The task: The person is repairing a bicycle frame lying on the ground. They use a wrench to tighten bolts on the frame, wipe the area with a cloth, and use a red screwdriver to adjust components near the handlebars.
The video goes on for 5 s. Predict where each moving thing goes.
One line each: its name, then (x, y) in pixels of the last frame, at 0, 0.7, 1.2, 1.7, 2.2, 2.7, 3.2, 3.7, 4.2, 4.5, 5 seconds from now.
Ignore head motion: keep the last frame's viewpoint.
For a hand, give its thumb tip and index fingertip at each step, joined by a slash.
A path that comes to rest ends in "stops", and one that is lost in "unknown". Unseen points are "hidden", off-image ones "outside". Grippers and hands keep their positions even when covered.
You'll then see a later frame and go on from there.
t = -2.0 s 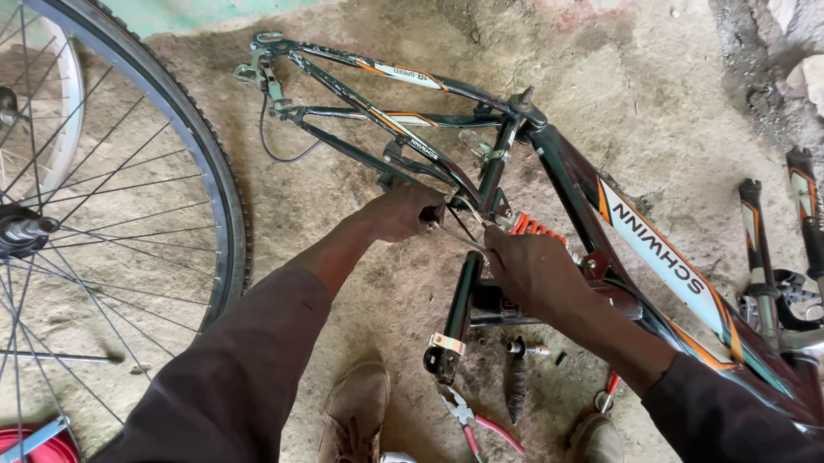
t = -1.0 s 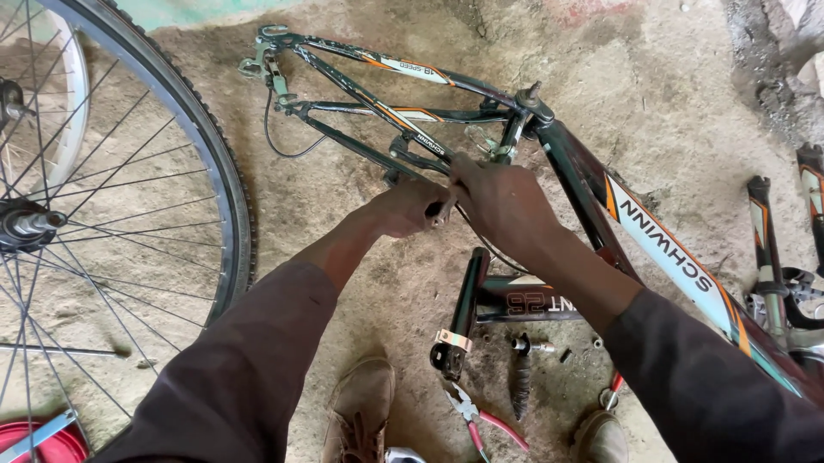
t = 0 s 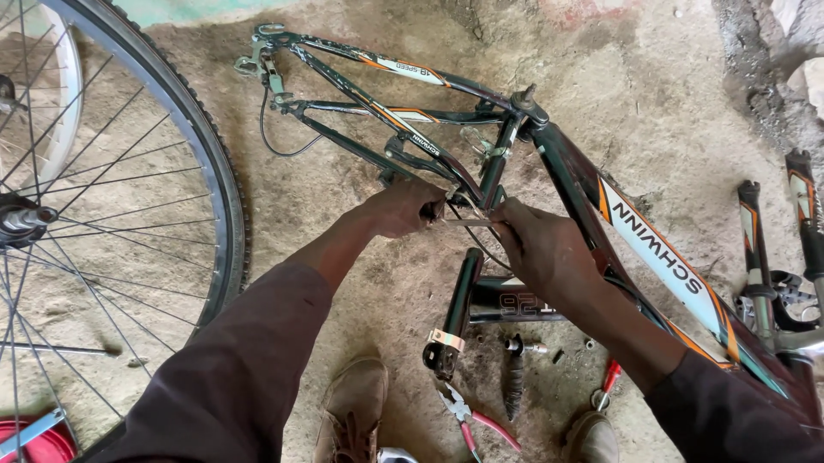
silver wrench: (472, 223) (455, 202) (445, 198) (472, 226) (476, 228) (466, 214) (446, 205) (467, 238) (462, 223) (461, 216) (439, 206)
right hand: (496, 226)/(496, 222) (463, 193)/(460, 189) (446, 170)/(443, 167) (501, 235)/(498, 224) (512, 240)/(515, 240) (485, 211)/(486, 204) (455, 185)/(455, 179) (498, 256)/(501, 249) (491, 230)/(490, 227) (486, 212)/(480, 207) (442, 177)/(443, 172)

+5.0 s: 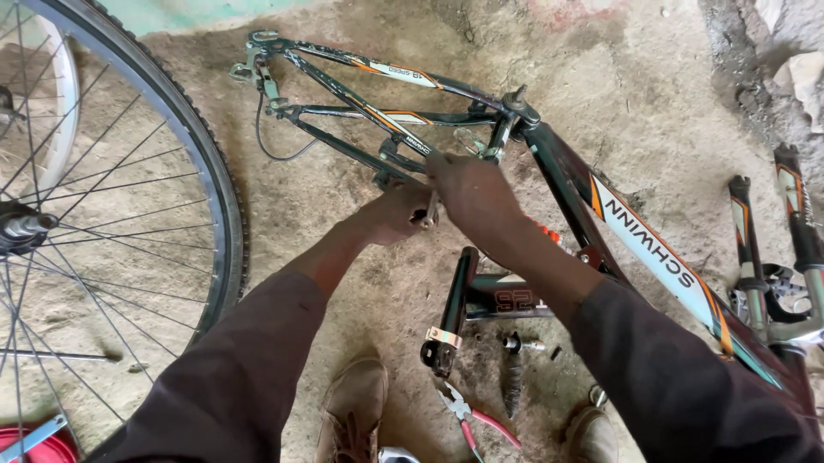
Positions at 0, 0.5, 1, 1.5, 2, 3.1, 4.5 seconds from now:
silver wrench: (433, 203) (459, 222) (492, 359) outside stops
blue cloth rag: (397, 455) (397, 455) (397, 455) (397, 455) (397, 455) (608, 457) outside
left hand: (423, 222)/(434, 217) (428, 220)/(437, 212) (413, 217)/(426, 204) (457, 304)/(452, 267) outside outside unknown
right hand: (434, 174)/(435, 169) (481, 224)/(484, 224) (564, 301)/(571, 289) outside outside outside outside

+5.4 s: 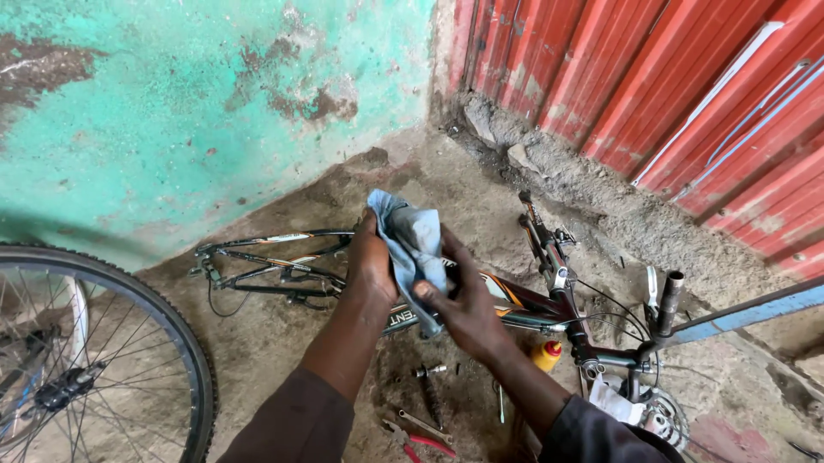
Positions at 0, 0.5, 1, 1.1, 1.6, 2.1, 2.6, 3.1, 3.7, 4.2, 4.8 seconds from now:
blue cloth rag: (412, 251) (455, 240) (434, 225) (429, 226) (422, 231) (441, 235) (425, 234) (428, 241) (426, 255) (435, 268) outside
left hand: (376, 205)/(400, 205) (463, 242)/(453, 226) (424, 210)/(426, 221) (419, 207)/(424, 223) (403, 205)/(409, 224) (444, 214)/(443, 227) (422, 210)/(423, 211) (426, 222)/(432, 227) (407, 211)/(428, 233) (433, 238)/(451, 248) (386, 289)/(362, 292)
right hand: (412, 288)/(442, 231) (479, 232)/(453, 213) (475, 227)/(432, 199) (481, 241)/(432, 211) (460, 263)/(417, 235) (459, 245)/(444, 228) (430, 278)/(415, 277) (428, 268)/(421, 237) (421, 277)/(414, 250) (442, 285)/(431, 239) (436, 442)/(429, 401)

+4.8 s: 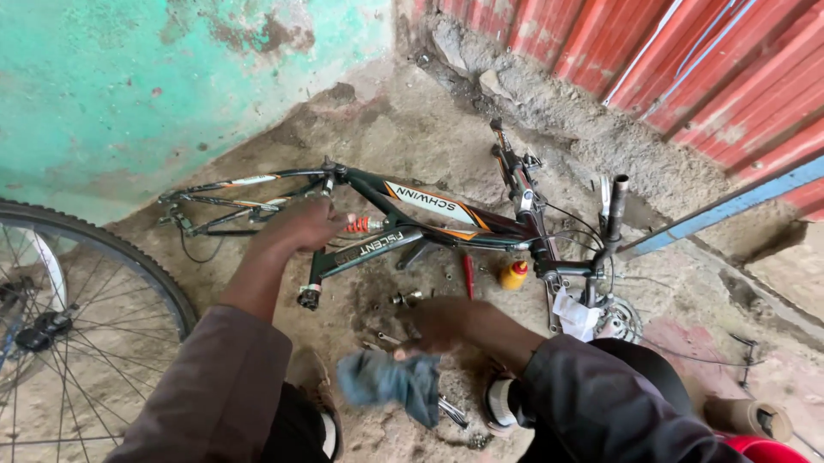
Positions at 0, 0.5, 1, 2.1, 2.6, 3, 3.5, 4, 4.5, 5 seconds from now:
blue cloth rag: (390, 383) (389, 402) stops
red-handled screwdriver: (469, 286) (469, 286) (469, 286) (469, 286) (469, 286) (469, 286) (469, 286) (469, 286) (469, 286) (437, 281)
left hand: (350, 220)/(327, 226) (379, 228)/(359, 223) (436, 249)/(426, 239) (407, 290)/(386, 277) (408, 305)/(396, 289) (411, 301)/(396, 288) (397, 278)/(379, 268) (405, 272)/(392, 263) (421, 284)/(421, 273) (428, 271)/(420, 262)
right hand: (403, 354)/(398, 321) (500, 217)/(507, 202) (600, 140)/(591, 158) (656, 170)/(622, 181) (658, 173)/(623, 183) (651, 172)/(607, 182) (636, 175)/(638, 178) (466, 298)/(466, 294) (441, 330)/(447, 327) (479, 285)/(481, 285)

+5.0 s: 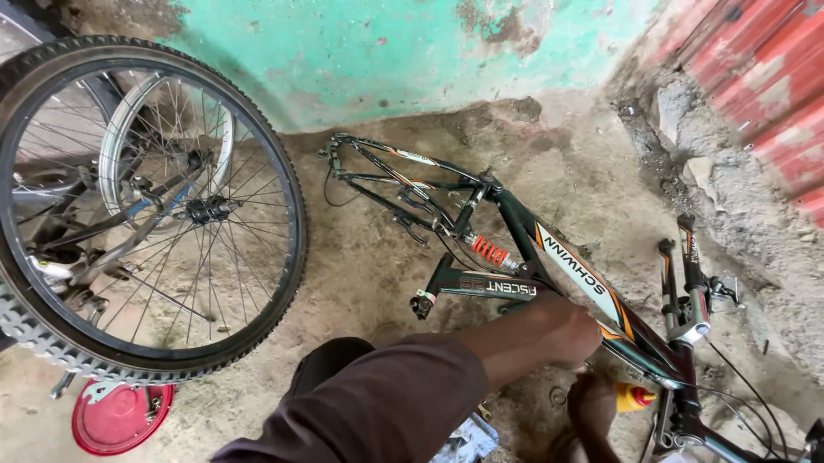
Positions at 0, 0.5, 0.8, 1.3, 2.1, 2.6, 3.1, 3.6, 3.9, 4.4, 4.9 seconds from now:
red-handled screwdriver: (554, 365) (538, 341) (487, 321) (537, 257) (459, 173) (454, 176) stops
left hand: (572, 359)/(562, 342) (587, 338)/(567, 329) (523, 310)/(515, 306) (519, 230)/(521, 243) (410, 188)/(412, 180) (414, 192)/(416, 186) (411, 183)/(414, 187) (404, 186)/(404, 178) (410, 186)/(412, 177) stops
right hand: (581, 385)/(582, 386) (610, 322)/(612, 319) (663, 281)/(628, 281) (570, 293)/(574, 282) (459, 160)/(444, 151) (457, 162)/(443, 152) (455, 160)/(439, 155) (458, 157)/(445, 151) (459, 159)/(443, 154) (462, 158)/(447, 150) (452, 153)/(439, 148)

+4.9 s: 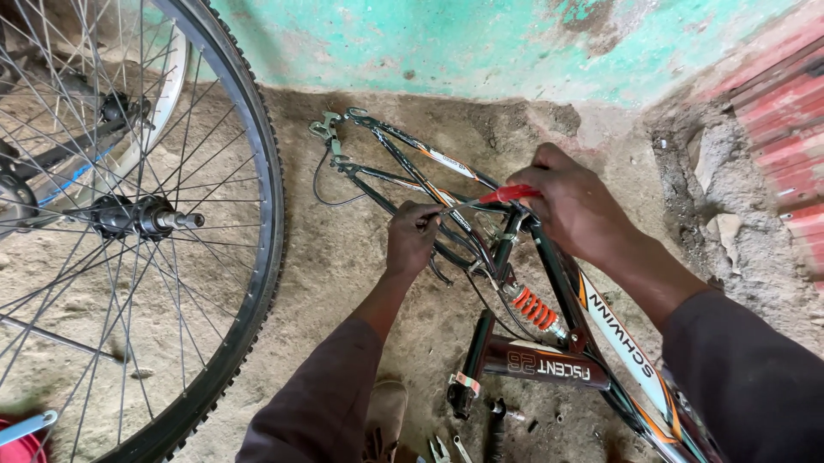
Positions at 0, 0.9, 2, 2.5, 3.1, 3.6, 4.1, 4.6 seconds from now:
right hand: (526, 201)/(508, 188) (513, 209)/(519, 192) (534, 205)/(526, 187) (537, 197)/(526, 190) (535, 191)/(525, 190) (517, 192)/(519, 202) (535, 203)/(532, 186) (532, 187)/(514, 184)

